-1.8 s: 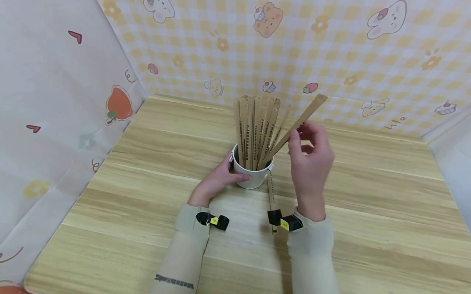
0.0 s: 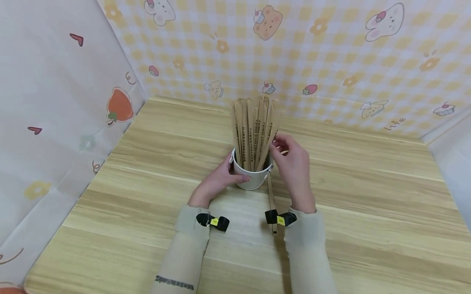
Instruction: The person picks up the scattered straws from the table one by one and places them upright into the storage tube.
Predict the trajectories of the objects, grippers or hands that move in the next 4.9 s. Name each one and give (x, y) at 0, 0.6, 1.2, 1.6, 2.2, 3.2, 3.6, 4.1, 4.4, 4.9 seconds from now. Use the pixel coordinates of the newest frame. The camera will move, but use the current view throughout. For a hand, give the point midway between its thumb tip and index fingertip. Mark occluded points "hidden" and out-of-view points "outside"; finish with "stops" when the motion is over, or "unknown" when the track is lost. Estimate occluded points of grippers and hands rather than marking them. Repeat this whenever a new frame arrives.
paper-wrapped brown straw: (272, 199) (272, 199) (272, 199) (272, 199) (275, 199) (284, 185) (287, 168) (308, 135) (312, 132) (299, 132)
right hand: (270, 142) (279, 144) (272, 166) (271, 170) (269, 173) (282, 157) (293, 142) (310, 132) (311, 131) (298, 132)

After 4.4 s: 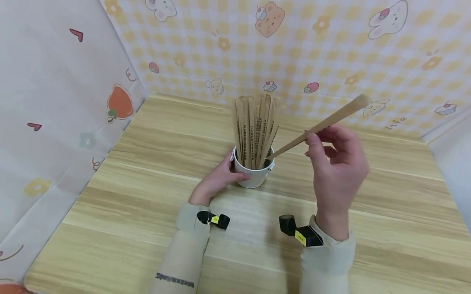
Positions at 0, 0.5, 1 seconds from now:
paper-wrapped brown straw: (316, 129) (303, 129) (289, 133)
right hand: (314, 129) (301, 130) (289, 132)

